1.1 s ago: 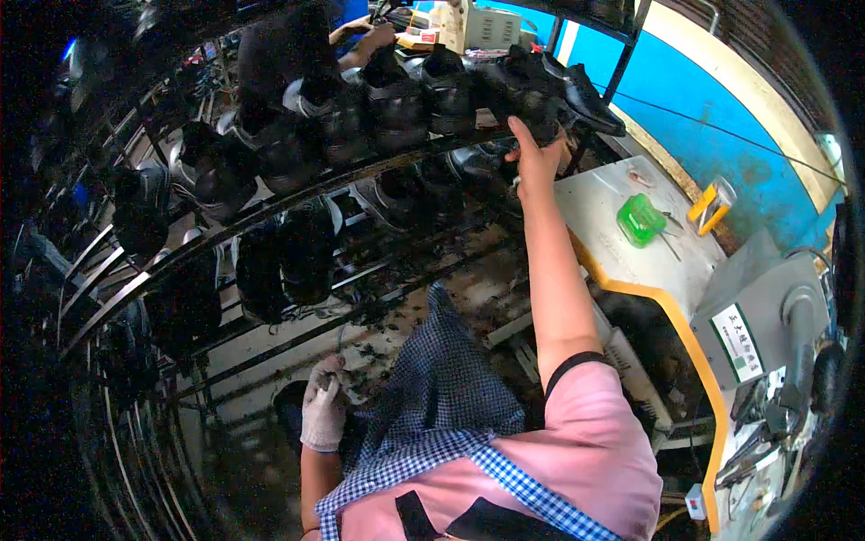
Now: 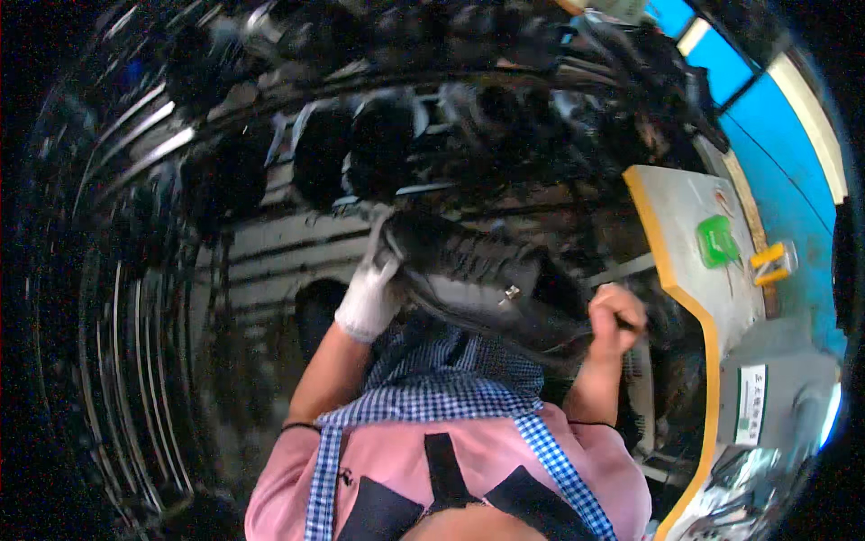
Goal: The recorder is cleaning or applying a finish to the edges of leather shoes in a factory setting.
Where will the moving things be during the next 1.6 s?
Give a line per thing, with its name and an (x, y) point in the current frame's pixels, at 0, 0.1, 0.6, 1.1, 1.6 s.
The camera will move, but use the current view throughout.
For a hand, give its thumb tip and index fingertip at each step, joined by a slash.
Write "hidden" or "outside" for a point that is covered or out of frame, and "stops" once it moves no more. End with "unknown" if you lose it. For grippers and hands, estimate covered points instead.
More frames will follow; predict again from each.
black leather shoe: (484, 287) (451, 273) (396, 318) (406, 325) (410, 329)
thin metal hand tool: (626, 325) (559, 329) (431, 277) (456, 272) (458, 277)
left hand: (398, 273)/(408, 232) (395, 266)/(384, 220) (392, 298)/(376, 249) (406, 307)/(393, 260) (412, 311)/(400, 264)
right hand: (593, 307)/(600, 317) (536, 312)/(555, 324) (456, 286)/(438, 261) (459, 283)/(426, 276) (462, 288)/(428, 282)

